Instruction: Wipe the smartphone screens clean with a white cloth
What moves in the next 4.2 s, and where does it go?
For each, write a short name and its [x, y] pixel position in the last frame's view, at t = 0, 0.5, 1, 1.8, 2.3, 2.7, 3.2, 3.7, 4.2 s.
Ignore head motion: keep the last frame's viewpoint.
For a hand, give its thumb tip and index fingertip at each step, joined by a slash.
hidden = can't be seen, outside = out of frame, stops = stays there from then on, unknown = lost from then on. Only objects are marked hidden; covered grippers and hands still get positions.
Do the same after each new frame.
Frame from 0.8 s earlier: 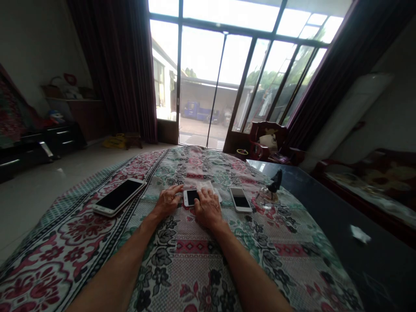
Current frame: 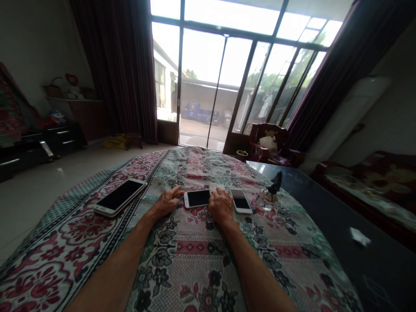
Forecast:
white cloth: [218, 188] [203, 191] [203, 191] [193, 194] [200, 190] [187, 195] [206, 200] [214, 192] [208, 188]
left hand: [177, 201]/[183, 186] [176, 202]/[184, 186] [176, 203]/[185, 186] [177, 203]/[185, 187] [177, 203]/[187, 188] [177, 203]/[184, 187] [186, 202]/[186, 188] stops
right hand: [211, 196]/[210, 193] [193, 202]/[192, 200] [198, 197]/[196, 203] [192, 207]/[187, 200] [197, 201]/[195, 194] [189, 207]/[181, 201] [208, 214]/[200, 204] [216, 202]/[210, 197] [206, 197]/[202, 192]

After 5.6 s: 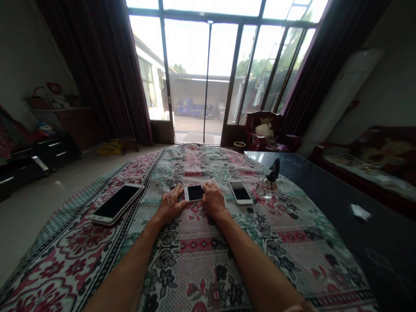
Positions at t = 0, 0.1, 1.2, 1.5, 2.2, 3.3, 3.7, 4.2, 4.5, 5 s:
white cloth: [209, 184] [205, 184] [192, 192] [190, 185] [190, 192] [218, 189] [199, 190] [215, 181] [210, 183] [193, 192]
right hand: [204, 194]/[201, 186] [199, 196]/[195, 186] [192, 203]/[186, 201] [189, 194]/[183, 192] [193, 208]/[184, 201] [218, 198]/[211, 195] [191, 207]/[187, 196] [208, 191]/[206, 182] [197, 196]/[196, 187] [195, 203]/[187, 207]

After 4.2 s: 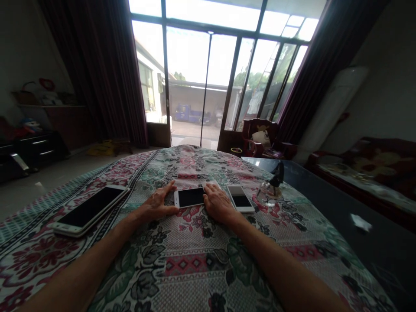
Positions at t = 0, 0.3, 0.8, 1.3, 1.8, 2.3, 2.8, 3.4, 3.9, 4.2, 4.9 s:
white cloth: [212, 185] [206, 187] [186, 196] [200, 185] [184, 191] [208, 188] [188, 192] [209, 187] [193, 190] [207, 186] [209, 188]
right hand: [203, 196]/[202, 186] [191, 201]/[190, 191] [188, 210]/[179, 214] [196, 197]/[189, 195] [183, 209]/[174, 204] [207, 195]/[200, 193] [187, 209]/[177, 205] [208, 195]/[201, 193] [193, 203]/[184, 201] [207, 194]/[200, 193] [209, 193]/[203, 194]

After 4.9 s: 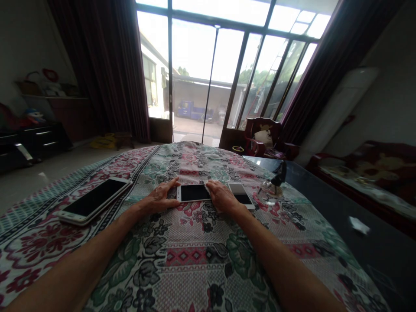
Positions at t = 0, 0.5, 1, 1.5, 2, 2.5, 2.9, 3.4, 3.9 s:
white cloth: [210, 185] [224, 213] [199, 220] [220, 214] [188, 190] [209, 185] [202, 185] [182, 180] [183, 186]
right hand: [211, 189]/[204, 190] [217, 197]/[213, 204] [187, 203]/[180, 204] [209, 199]/[200, 202] [187, 204]/[178, 203] [209, 190]/[201, 186] [203, 193]/[194, 190] [185, 192]/[176, 188] [184, 196]/[176, 198]

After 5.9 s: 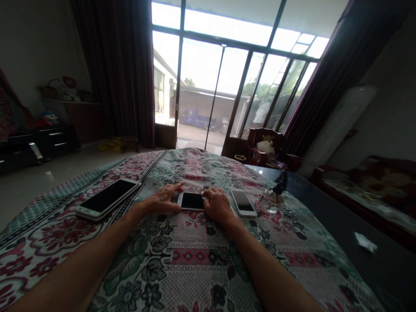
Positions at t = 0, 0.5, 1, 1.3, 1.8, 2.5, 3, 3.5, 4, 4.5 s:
white cloth: [207, 195] [199, 193] [201, 194] [204, 194] [185, 197] [198, 194] [184, 195] [206, 221] [205, 220] [199, 197]
right hand: [208, 199]/[202, 196] [195, 203]/[188, 202] [202, 200]/[192, 200] [203, 200]/[196, 196] [184, 210]/[177, 209] [192, 206]/[186, 197] [184, 208]/[175, 203] [199, 201]/[196, 201] stops

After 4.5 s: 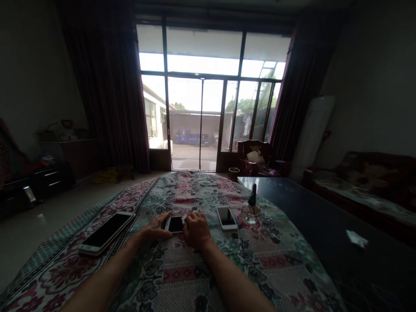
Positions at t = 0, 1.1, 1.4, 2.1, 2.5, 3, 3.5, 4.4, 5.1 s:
white cloth: [187, 218] [185, 219] [182, 217] [194, 215] [175, 219] [200, 216] [184, 214] [196, 213] [174, 218]
white smartphone: [179, 224] [180, 225] [184, 223] [180, 224] [188, 222] [183, 224] [185, 222] [181, 223] [189, 222]
right hand: [185, 225]/[184, 224] [187, 224]/[183, 223] [177, 229]/[173, 227] [186, 227]/[182, 219] [170, 229]/[167, 221] [196, 224]/[192, 216] [175, 225]/[174, 215] [192, 223]/[188, 215] [174, 224]/[169, 221]

